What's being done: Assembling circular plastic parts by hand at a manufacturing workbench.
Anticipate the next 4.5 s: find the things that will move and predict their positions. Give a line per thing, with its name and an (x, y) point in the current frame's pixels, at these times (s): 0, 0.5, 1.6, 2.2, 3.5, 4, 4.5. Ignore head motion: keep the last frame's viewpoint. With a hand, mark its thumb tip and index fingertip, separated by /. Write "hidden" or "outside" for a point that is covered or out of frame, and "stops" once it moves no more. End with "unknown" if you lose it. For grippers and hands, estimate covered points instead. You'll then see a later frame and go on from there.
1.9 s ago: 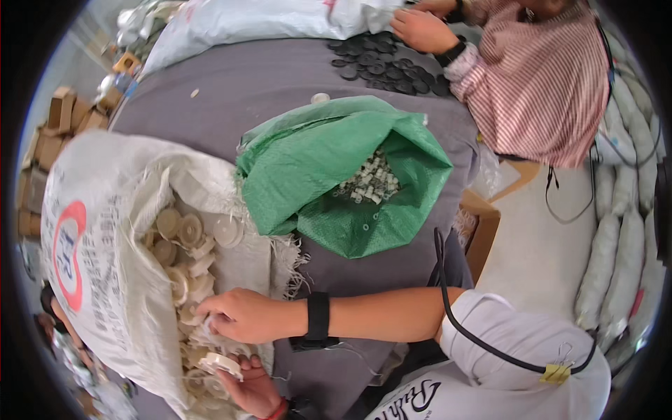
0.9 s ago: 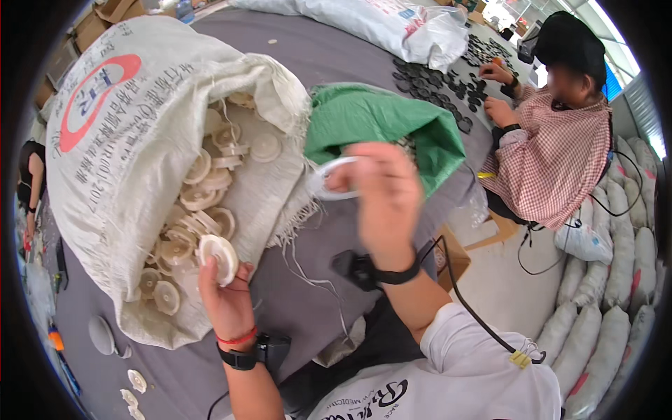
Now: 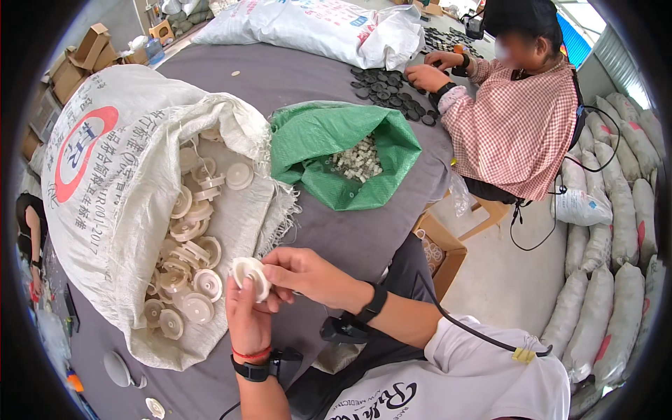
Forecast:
cream plastic lid: (250, 278) (205, 274) (173, 287) (203, 265) (205, 278) (237, 296) (251, 303)
left hand: (244, 279)/(251, 268) (200, 281)/(211, 268) (175, 298)/(175, 274) (210, 273)/(194, 263) (185, 275)/(204, 260) (213, 269)/(214, 267) (228, 266)/(237, 270)
right hand: (267, 271)/(257, 274) (215, 262)/(219, 271) (215, 285)/(217, 290) (226, 251)/(227, 267) (270, 197)/(257, 200) (197, 247)/(205, 237) (211, 237)/(216, 228)

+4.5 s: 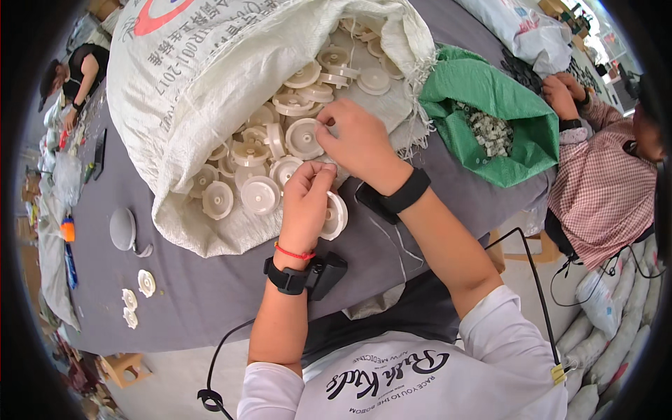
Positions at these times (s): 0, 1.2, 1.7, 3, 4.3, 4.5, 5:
cream plastic lid: (333, 215) (331, 222) (346, 220) (345, 226) (335, 210) (320, 214) (325, 262)
cream plastic lid: (304, 139) (337, 167) (349, 166) (355, 171) (332, 158) (324, 166) (361, 220)
translucent rubber ring: hidden (362, 144) (483, 190) hidden hidden hidden hidden
small white plastic plug: hidden hidden hidden hidden (373, 172) (382, 209) hidden
left hand: (330, 165)/(335, 173) (330, 158)/(339, 150) (344, 160)/(364, 164) (351, 168)/(358, 160) (327, 157)/(330, 155) (312, 162)/(325, 165) (349, 211)/(370, 214)
right hand: (324, 126)/(332, 120) (370, 126)/(362, 131) (500, 184)/(496, 171) (369, 154)/(354, 163) (374, 158)/(358, 168) (383, 194)/(370, 198) (506, 153)/(480, 134)

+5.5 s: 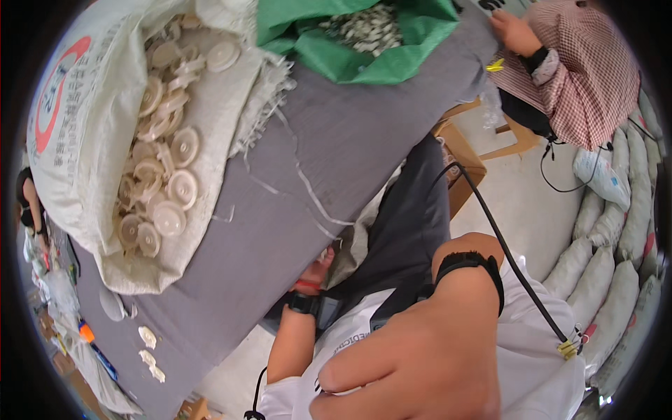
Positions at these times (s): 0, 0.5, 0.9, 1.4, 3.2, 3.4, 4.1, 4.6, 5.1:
cream plastic lid: (184, 146) (184, 146) (184, 146) (184, 146) (213, 148) (222, 155) (223, 158) (223, 160) (201, 164)
translucent rubber ring: hidden hidden hidden hidden (203, 146) (227, 150) (256, 173) (254, 171) (246, 155)
left hand: (308, 240)/(318, 230) (393, 283)/(391, 255) (254, 169)/(278, 148) (161, 195)/(179, 186) (178, 169)/(189, 142) (208, 163)/(212, 155) (192, 167)/(196, 148) (195, 165)/(195, 145) (172, 176)/(186, 150)
right hand: outside outside (209, 261)/(178, 239) (206, 146)/(198, 139) (208, 127)/(205, 129) (212, 126)/(206, 131) (213, 144)/(207, 149) (210, 147)/(207, 152) (222, 112)/(217, 122)

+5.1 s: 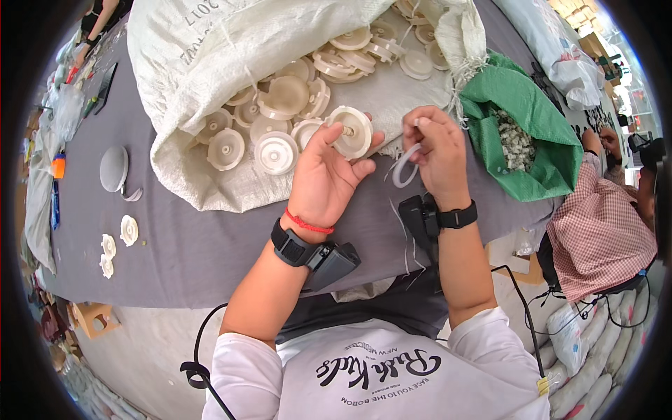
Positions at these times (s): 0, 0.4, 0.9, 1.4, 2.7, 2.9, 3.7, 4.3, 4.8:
cream plastic lid: (349, 132) (353, 137) (372, 159) (527, 245) hidden hidden hidden hidden hidden
translucent rubber ring: (406, 166) (394, 170) (455, 230) (490, 270) hidden hidden hidden hidden hidden
small white plastic plug: (349, 131) (347, 137) hidden hidden (373, 186) (379, 189) hidden hidden hidden
left hand: (339, 125)/(361, 114) (329, 131)/(361, 119) (341, 141)/(365, 125) (367, 144)/(388, 149) (356, 148)/(387, 158) (360, 149)/(393, 160) (431, 258)/(434, 222) (380, 164)/(397, 176) (383, 207)/(392, 212)
right hand: (417, 120)/(405, 121) (372, 163)/(371, 154) (382, 155)/(387, 137) (520, 244)/(517, 240) (514, 261)/(515, 252) (499, 259)/(506, 252) (407, 206)/(389, 193) (495, 196)/(494, 181) (505, 197)/(512, 191)

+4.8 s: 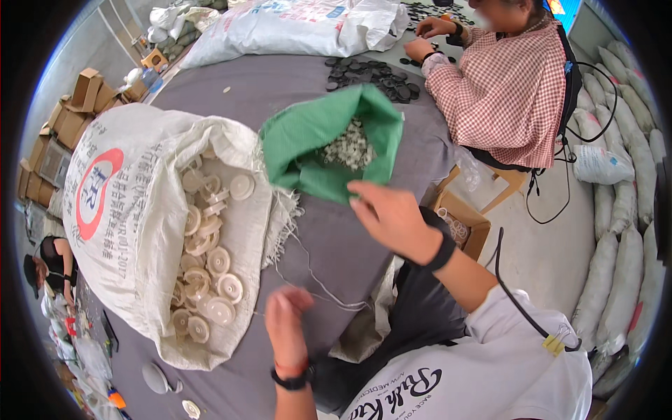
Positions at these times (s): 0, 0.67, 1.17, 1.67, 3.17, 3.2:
left hand: (282, 302)/(299, 296) (323, 378)/(314, 369) (331, 389)/(326, 382) (340, 402)/(342, 397) (326, 391)/(322, 392) (324, 384)/(319, 383)
right hand: (358, 207)/(357, 198) (423, 233)/(438, 213) (433, 256)/(439, 248) (446, 247)/(443, 242) (446, 335)/(450, 335) (443, 332)/(448, 332)

